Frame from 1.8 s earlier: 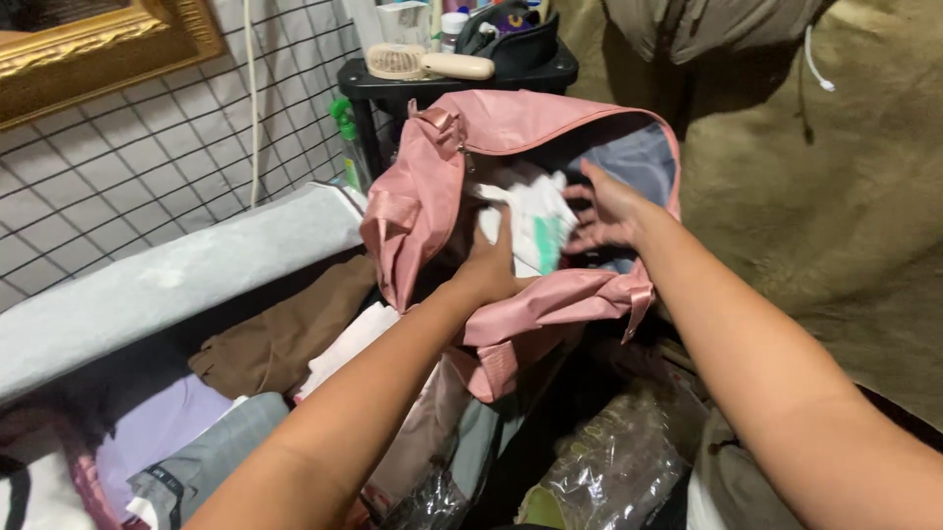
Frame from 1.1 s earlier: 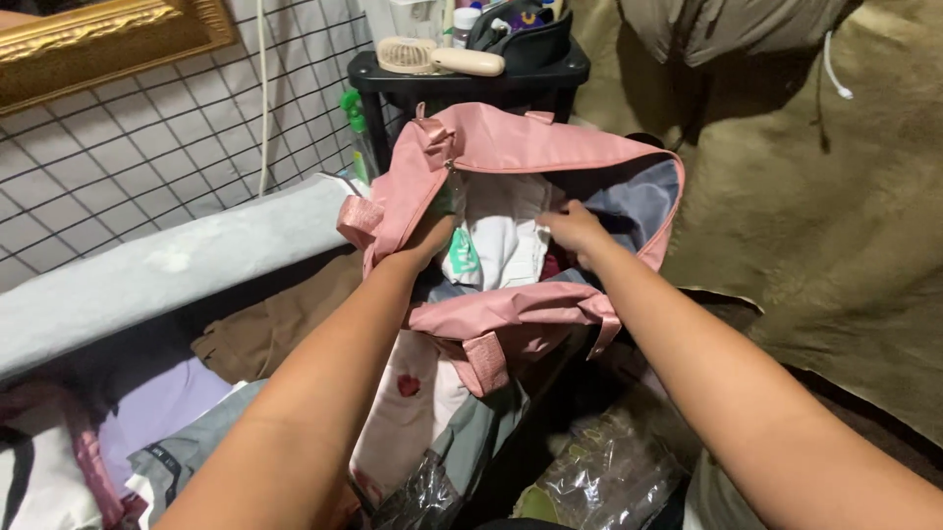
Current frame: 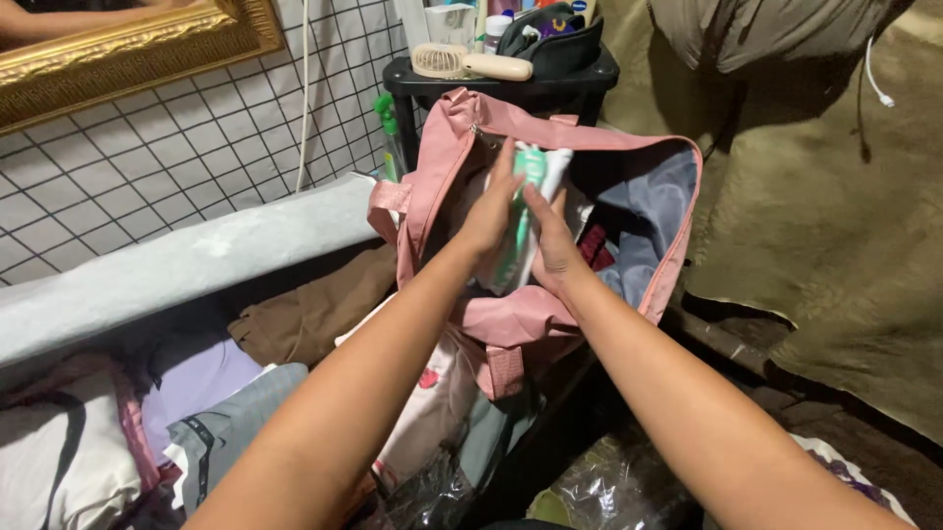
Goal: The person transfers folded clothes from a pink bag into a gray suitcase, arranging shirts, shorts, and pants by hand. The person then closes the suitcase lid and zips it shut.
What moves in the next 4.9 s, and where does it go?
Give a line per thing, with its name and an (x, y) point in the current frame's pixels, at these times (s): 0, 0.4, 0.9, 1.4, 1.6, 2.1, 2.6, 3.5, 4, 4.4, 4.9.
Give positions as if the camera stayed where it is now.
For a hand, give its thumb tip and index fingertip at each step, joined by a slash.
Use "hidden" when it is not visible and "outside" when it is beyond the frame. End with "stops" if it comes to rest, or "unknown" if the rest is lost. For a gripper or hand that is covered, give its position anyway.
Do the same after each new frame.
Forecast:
pink duffel bag: (538, 233) (538, 233) (538, 233) (538, 233) (538, 233) (538, 233) (538, 233) (538, 233) (538, 233) (493, 283) (540, 267)
folded white shirts with green print: (528, 213) (531, 183) (285, 244) (209, 450) (202, 452) (84, 411) (148, 385) (139, 404) stops
gray fabric suitcase: (258, 375) (258, 375) (258, 375) (137, 499) (117, 511) (84, 522) (35, 513) (205, 425) stops
left hand: (521, 180)/(509, 137) (503, 166)/(497, 130) (226, 259)/(240, 254) (29, 331)/outside (12, 355)/outside outside outside (174, 412)/(153, 385) (217, 303)/(212, 283) (408, 215)/(411, 196) (445, 204)/(451, 202)
right hand: (525, 195)/(539, 170) (564, 154)/(529, 139) (301, 219)/(291, 176) (202, 382)/(190, 393) (189, 377)/(182, 400) (111, 341)/(98, 360) (153, 338)/(161, 346) (187, 358)/(151, 329) (182, 268)/(168, 257) (471, 262)/(475, 227) (551, 283)/(573, 253)

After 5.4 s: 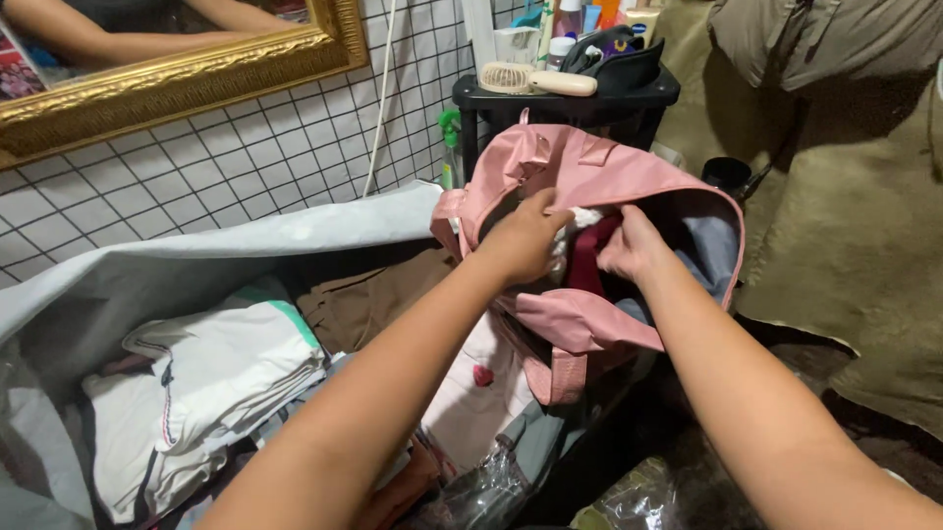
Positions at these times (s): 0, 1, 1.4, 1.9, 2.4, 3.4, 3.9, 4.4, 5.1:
folded white shorts: (572, 233) (581, 269) (571, 276) (555, 255) (577, 226) (438, 267) (328, 311) (302, 368) (255, 271)
left hand: (559, 258)/(572, 216) (508, 319)/(508, 314) (504, 341)/(509, 334) (484, 324)/(496, 325) (513, 255)/(510, 271) (403, 268)/(390, 174) (203, 246)/(303, 226) (195, 297)/(254, 306) (183, 308)/(213, 293)
right hand: (607, 195)/(584, 201) (539, 301)/(529, 272) (535, 326)/(516, 276) (569, 256)/(574, 244) (592, 219)/(593, 197) (504, 229)/(467, 236) (378, 294)/(379, 218) (300, 338)/(304, 336) (357, 205)/(322, 219)

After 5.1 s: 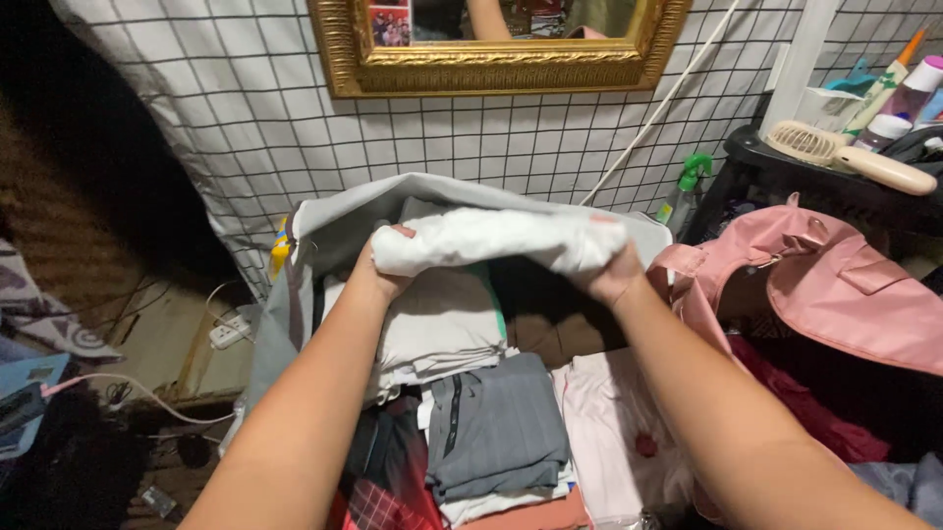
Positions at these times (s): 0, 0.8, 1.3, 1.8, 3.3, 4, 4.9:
pink duffel bag: (825, 353) (825, 353) (825, 353) (825, 353) (839, 385) (837, 383) (875, 407)
folded white shorts: (498, 243) (549, 263) (559, 270) (548, 295) (556, 286) stops
maroon shorts with patterned trim: (803, 405) (803, 405) (803, 405) (803, 405) (803, 405) (803, 405) (891, 423)
left hand: (422, 248)/(443, 243) (509, 237)/(514, 236) (505, 251)/(483, 232) (547, 252)/(526, 268) (814, 340)/(808, 306) (704, 354)/(737, 318) (693, 376)/(731, 323)
right hand: (600, 215)/(561, 215) (601, 256)/(598, 250) (629, 251)/(640, 245) (575, 247)/(595, 249) (750, 377)/(735, 352) (739, 399)/(756, 344) (854, 383)/(856, 363)

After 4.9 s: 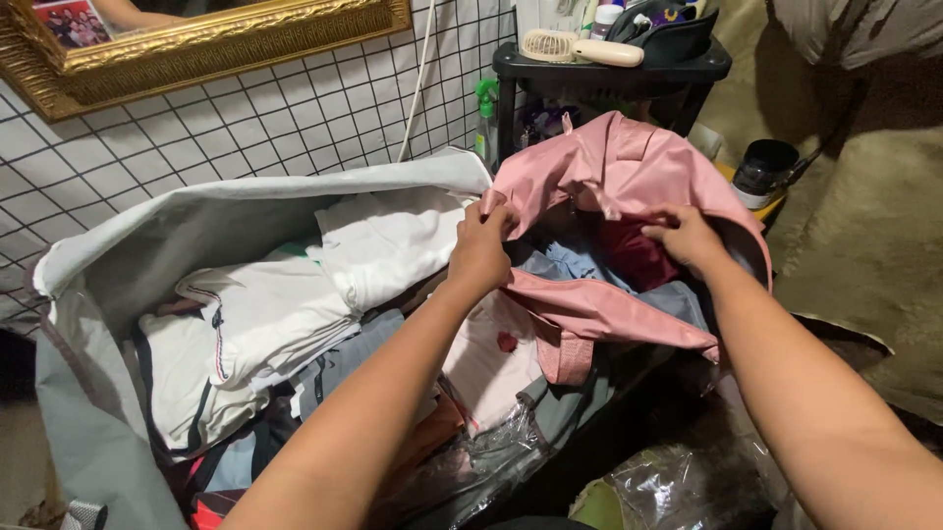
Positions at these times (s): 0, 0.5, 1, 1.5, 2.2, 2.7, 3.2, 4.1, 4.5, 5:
pink duffel bag: (626, 243) (614, 243) (614, 243) (614, 243) (556, 249) (549, 250) (536, 234) (424, 241) stops
maroon shorts with patterned trim: (637, 250) (583, 244) (510, 243) (413, 282) (363, 294) (381, 286) (465, 327) (431, 315) (441, 308) (494, 319)
left hand: (503, 275)/(514, 219) (520, 193)/(536, 206) (465, 207)/(482, 215) (346, 253)/(370, 238) (310, 263)/(341, 260) (359, 235)/(386, 237) (420, 259)/(449, 260) (386, 264)/(406, 269) (414, 251)/(441, 253) (458, 323)/(459, 320)
right hand: (639, 233)/(637, 216) (580, 212)/(575, 188) (475, 242)/(465, 230) (431, 289)/(450, 280) (498, 259)/(501, 239) (530, 321)/(507, 269) (589, 258)/(577, 247) (532, 306)/(550, 298) (577, 238)/(589, 234) (579, 223)/(592, 213)

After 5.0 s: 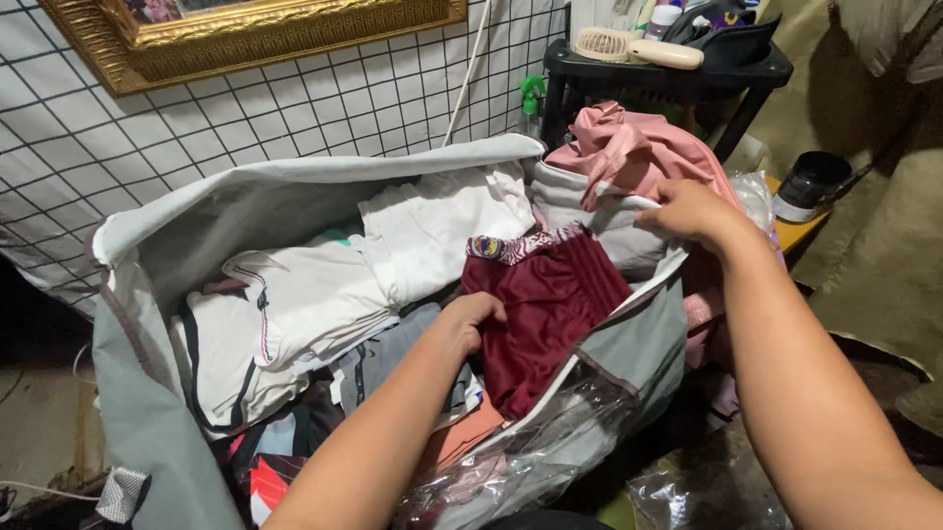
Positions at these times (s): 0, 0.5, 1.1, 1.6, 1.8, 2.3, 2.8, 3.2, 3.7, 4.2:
pink duffel bag: (656, 177) (656, 177) (656, 177) (736, 176) (734, 197) (713, 196) (708, 213) (698, 221) (672, 226) (663, 236)
maroon shorts with patterned trim: (542, 312) (527, 322) (531, 326) (518, 357) stops
folded light blue denim shorts: (667, 272) (667, 272) (667, 272) (667, 272) (667, 272) (667, 272) (667, 272) (680, 277) (659, 201) (642, 220)
left hand: (503, 314)/(503, 311) (500, 310)/(515, 306) (517, 285)/(461, 255) (653, 207)/(610, 188) (614, 209)/(588, 190) (601, 186)/(572, 189) (592, 200)/(566, 201) (591, 203)/(563, 205) (594, 209)/(538, 174) (612, 240)/(634, 197)
right hand: (640, 221)/(653, 213) (532, 248)/(547, 215) (565, 237)/(552, 228) (669, 240)/(689, 224) (632, 244)/(618, 248) (751, 151)/(748, 141) (680, 256)/(684, 255) (676, 259)/(677, 257) (698, 235)/(665, 186) (671, 237)/(645, 197)

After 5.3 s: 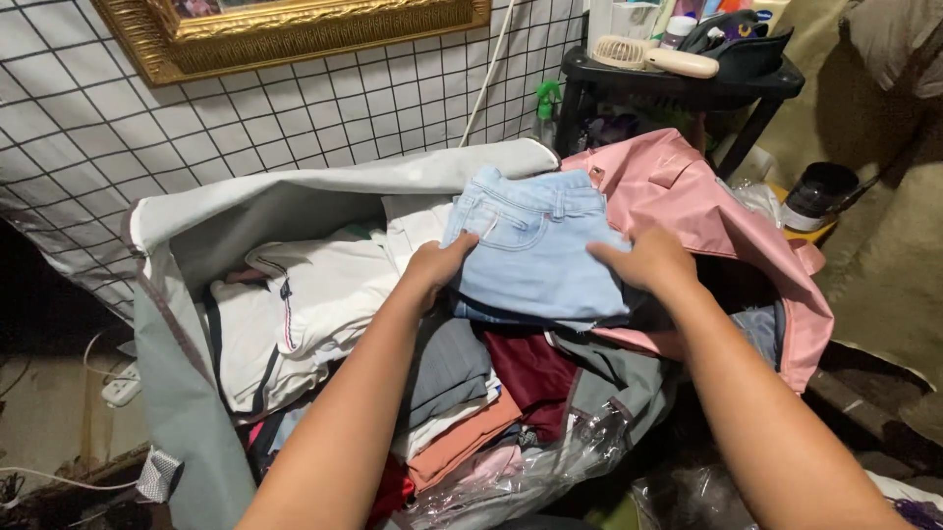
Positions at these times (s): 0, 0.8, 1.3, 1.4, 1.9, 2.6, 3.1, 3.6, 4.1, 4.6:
pink duffel bag: (700, 258) (700, 258) (700, 258) (700, 258) (700, 258) (700, 258) (700, 258) (671, 242) (677, 209) (677, 209)
folded light blue denim shorts: (538, 247) (493, 252) (475, 214) (472, 218) (408, 161) (416, 166) (414, 215) (423, 251) (504, 234) (564, 304)
gray fabric suitcase: (390, 339) (390, 339) (393, 330) (387, 323) (377, 299) (383, 311) (383, 311) (383, 311) (413, 324) (425, 324)
left hand: (474, 238)/(464, 256) (438, 259)/(451, 255) (375, 149)/(399, 164) (374, 137)/(410, 147) (358, 96)/(398, 99) (373, 152)/(364, 146) (326, 194)/(390, 221) (388, 256)/(385, 217) (466, 249)/(480, 234) (530, 331)/(464, 301)
right hand: (590, 255)/(629, 239) (601, 234)/(566, 240) (529, 237)/(522, 230) (516, 249)/(511, 243) (468, 165)/(448, 150) (486, 166)/(469, 176) (510, 227)/(477, 228) (562, 244)/(557, 233) (646, 295)/(629, 284) (645, 254)/(643, 251)

